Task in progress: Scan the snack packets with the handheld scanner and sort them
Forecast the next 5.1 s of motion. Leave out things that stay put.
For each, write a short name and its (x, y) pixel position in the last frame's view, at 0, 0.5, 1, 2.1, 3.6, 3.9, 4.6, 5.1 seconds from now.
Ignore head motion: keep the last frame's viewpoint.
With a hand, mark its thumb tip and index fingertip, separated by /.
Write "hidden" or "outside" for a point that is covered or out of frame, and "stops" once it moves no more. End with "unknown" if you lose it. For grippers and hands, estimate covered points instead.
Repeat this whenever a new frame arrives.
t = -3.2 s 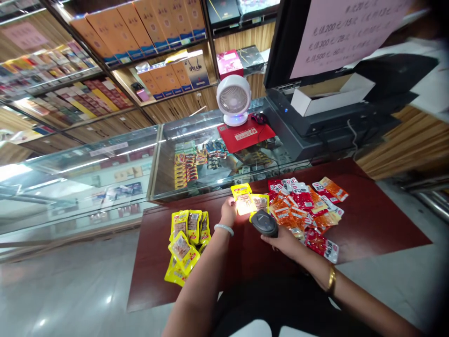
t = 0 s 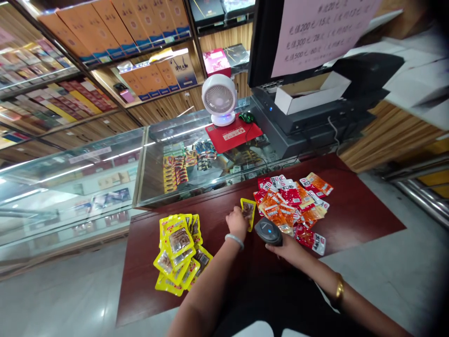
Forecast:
handheld barcode scanner: (268, 231) (252, 232) (235, 247) (249, 237) (295, 233) (310, 227) (281, 232) (298, 226)
yellow snack packet: (248, 213) (226, 232) (204, 262) (206, 239) (150, 249) stops
orange snack packet: hidden hidden hidden hidden (278, 227) (289, 222) (231, 217) (213, 212)
left hand: (249, 218)/(240, 213) (231, 231)/(222, 229) (216, 251)/(207, 250) (205, 237)/(196, 240) (276, 225)/(270, 233) (280, 219)/(275, 220) (232, 220)/(226, 223) (270, 210)/(264, 202)
right hand: (265, 245)/(263, 232) (251, 247)/(250, 235) (234, 268)/(233, 251) (249, 252)/(251, 245) (292, 247)/(288, 235) (308, 240)/(303, 232) (286, 249)/(276, 232) (298, 241)/(291, 229)

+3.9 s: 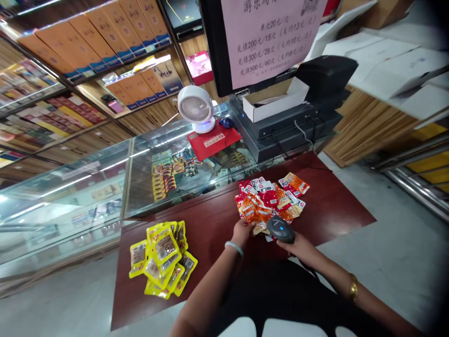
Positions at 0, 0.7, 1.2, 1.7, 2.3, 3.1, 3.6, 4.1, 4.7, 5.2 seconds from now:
handheld barcode scanner: (280, 229) (252, 236) (269, 229) (256, 235) (262, 239) (244, 247) (261, 241) (269, 229) (252, 238) (270, 236)
orange snack packet: (261, 226) (207, 225) (190, 219) stops
orange snack packet: hidden hidden (251, 226) (232, 220) (199, 233) (199, 233) hidden hidden hidden hidden
orange snack packet: hidden hidden hidden hidden (248, 226) (225, 227) (196, 236) (196, 236) hidden hidden
orange snack packet: hidden hidden hidden hidden hidden hidden (249, 226) (251, 224) (196, 233) (192, 239)
orange snack packet: hidden hidden hidden hidden hidden (251, 219) (251, 219) (251, 219) (251, 219) (249, 204)
left hand: (256, 222)/(254, 222) (211, 227)/(208, 229) (248, 213)/(243, 206) (228, 221)/(227, 224) (246, 227)/(242, 225) (218, 231)/(219, 230) (247, 225)/(244, 224) (247, 229)/(244, 228) (205, 241)/(199, 234) (248, 209)/(242, 207)
right hand: (276, 242)/(275, 234) (254, 252)/(249, 236) (267, 244)/(264, 232) (258, 250)/(253, 235) (263, 256)/(258, 242) (246, 265)/(239, 245) (261, 257)/(257, 241) (266, 243)/(265, 233) (251, 253)/(248, 238) (267, 250)/(266, 237)

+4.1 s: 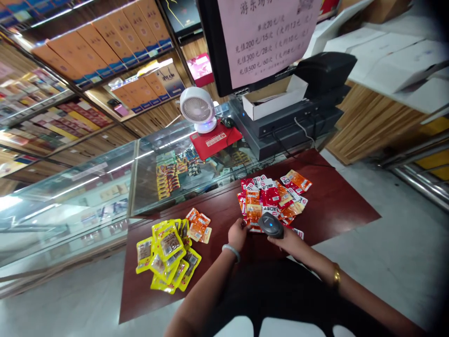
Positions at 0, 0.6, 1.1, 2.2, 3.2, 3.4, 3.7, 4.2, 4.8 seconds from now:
handheld barcode scanner: (271, 225) (254, 234) (272, 232) (260, 236) (247, 236) (248, 239) (263, 239) (264, 231) (254, 237)
orange snack packet: (253, 221) (199, 230) (195, 235) hidden hidden hidden hidden hidden hidden
orange snack packet: (253, 205) (253, 205) (250, 200) (198, 234) (198, 234) hidden hidden hidden hidden
red snack packet: hidden hidden hidden (244, 204) (224, 221) (202, 230) stops
pink snack packet: hidden hidden hidden hidden hidden hidden hidden (240, 220) (197, 232)
left hand: (249, 226)/(246, 225) (208, 237)/(202, 231) (250, 207)/(244, 205) (238, 210)/(232, 206) (218, 224)/(218, 226) (197, 232)/(193, 230) (245, 214)/(241, 204) (238, 228)/(231, 222) (201, 236)/(189, 230)
right hand: (267, 238)/(266, 229) (253, 248)/(250, 234) (269, 245)/(267, 233) (260, 251)/(257, 237) (246, 253)/(242, 238) (248, 256)/(243, 239) (263, 255)/(260, 241) (263, 245)/(261, 234) (255, 253)/(251, 239)

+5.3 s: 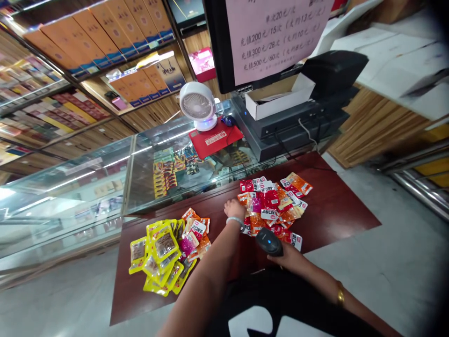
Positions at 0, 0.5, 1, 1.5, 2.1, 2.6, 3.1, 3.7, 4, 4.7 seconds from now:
handheld barcode scanner: (269, 242) (253, 239) (255, 246) (268, 243) (243, 242) (263, 241) (272, 240) (257, 239) (249, 252) (283, 247)
orange snack packet: (244, 201) (229, 220) (203, 230) (184, 244) (184, 244) (184, 244) (184, 244) hidden hidden hidden
red snack packet: hidden (244, 223) (244, 223) (243, 222) (228, 238) (206, 231) (214, 233) (214, 233) hidden hidden
pink snack packet: (256, 202) (256, 202) (256, 202) (256, 202) (256, 202) (256, 202) (254, 207) (241, 221) (213, 232) (211, 230)
left hand: (246, 206)/(236, 204) (227, 223)/(223, 224) (210, 231)/(203, 227) (245, 230)/(236, 226) (231, 250)/(223, 245) (228, 238)/(222, 230) (252, 208)/(250, 207) (237, 225)/(238, 230) (208, 242)/(206, 240) (254, 228)/(251, 228)
right hand: (267, 258)/(265, 246) (253, 254)/(250, 240) (256, 264)/(250, 246) (268, 259)/(263, 244) (244, 260)/(241, 249) (263, 258)/(260, 244) (273, 256)/(269, 242) (258, 257)/(254, 243) (253, 273)/(247, 256) (283, 264)/(278, 248)

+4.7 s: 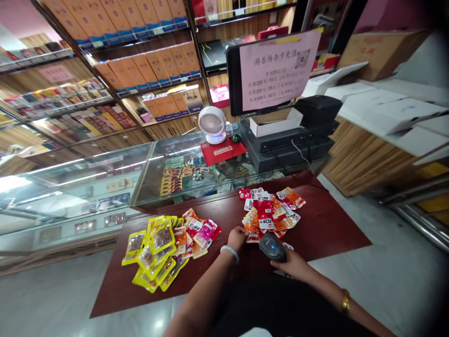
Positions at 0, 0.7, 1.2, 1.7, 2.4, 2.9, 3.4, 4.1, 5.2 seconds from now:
handheld barcode scanner: (272, 247) (232, 241) (250, 242) (264, 250) (227, 239) (247, 240) (258, 242) (225, 243) (243, 239)
orange snack packet: (251, 225) (217, 239) (193, 232) (193, 232) hidden hidden hidden hidden hidden
orange snack packet: hidden (253, 217) (253, 217) (252, 217) (215, 225) (198, 222) (198, 222) hidden hidden
red snack packet: hidden hidden hidden hidden hidden (260, 197) (257, 195) (206, 221) (199, 211)
red snack packet: (246, 194) (246, 194) (246, 194) (246, 194) (246, 194) (246, 194) (246, 194) (246, 194) (241, 204)
left hand: (249, 233)/(246, 234) (211, 245)/(210, 243) (233, 232)/(236, 224) (248, 214)/(248, 215) (205, 226)/(208, 225) (235, 210)/(236, 205) (256, 204)/(254, 200) (204, 224)/(202, 223) (237, 203)/(236, 204)
right hand: (271, 262)/(268, 250) (229, 256)/(229, 245) (245, 253)/(247, 244) (257, 260)/(259, 252) (223, 254)/(223, 240) (243, 253)/(245, 242) (251, 252)/(254, 245) (222, 258)/(222, 245) (239, 250)/(241, 241)

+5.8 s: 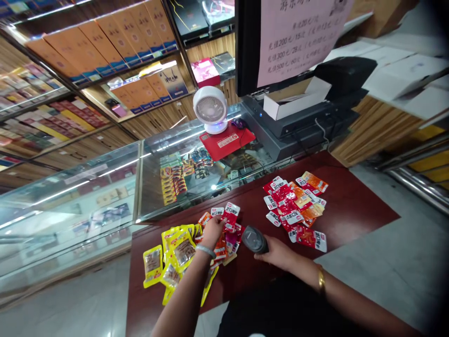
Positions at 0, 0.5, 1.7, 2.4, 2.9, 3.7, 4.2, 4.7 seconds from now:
handheld barcode scanner: (255, 240) (259, 239) (265, 241) (300, 243) (299, 232) (252, 243) (269, 242) (294, 238)
red snack packet: (230, 215) (215, 217) stops
red snack packet: hidden hidden hidden (290, 216) (275, 216) (237, 228) (227, 223) (214, 228)
left hand: (225, 220)/(224, 225) (225, 229)/(221, 220) (245, 244)/(247, 236) (288, 207)/(280, 200) (268, 214)/(270, 214) (230, 229)/(232, 231) (233, 219)/(229, 212) (273, 205)/(265, 198)
right hand: (255, 257)/(250, 240) (259, 256)/(256, 238) (264, 256)/(264, 244) (300, 255)/(297, 242) (300, 248)/(295, 234) (255, 261)/(250, 248) (271, 259)/(266, 245) (295, 255)/(290, 242)

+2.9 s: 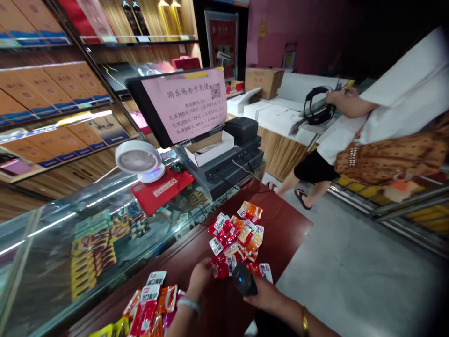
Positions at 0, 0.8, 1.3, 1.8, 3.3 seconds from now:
handheld barcode scanner: (244, 280) (188, 329) (212, 313) (239, 292) hidden
red snack packet: (224, 266) (178, 307) (163, 305) (142, 324) hidden
red snack packet: hidden (217, 249) (217, 249) (215, 246) (145, 328)
left hand: (213, 267)/(217, 266) (166, 314)/(169, 316) (167, 297)/(165, 287) (218, 253)/(211, 246) unknown
right hand: (246, 303)/(242, 284) outside outside/(211, 318) (240, 318)/(237, 298) unknown

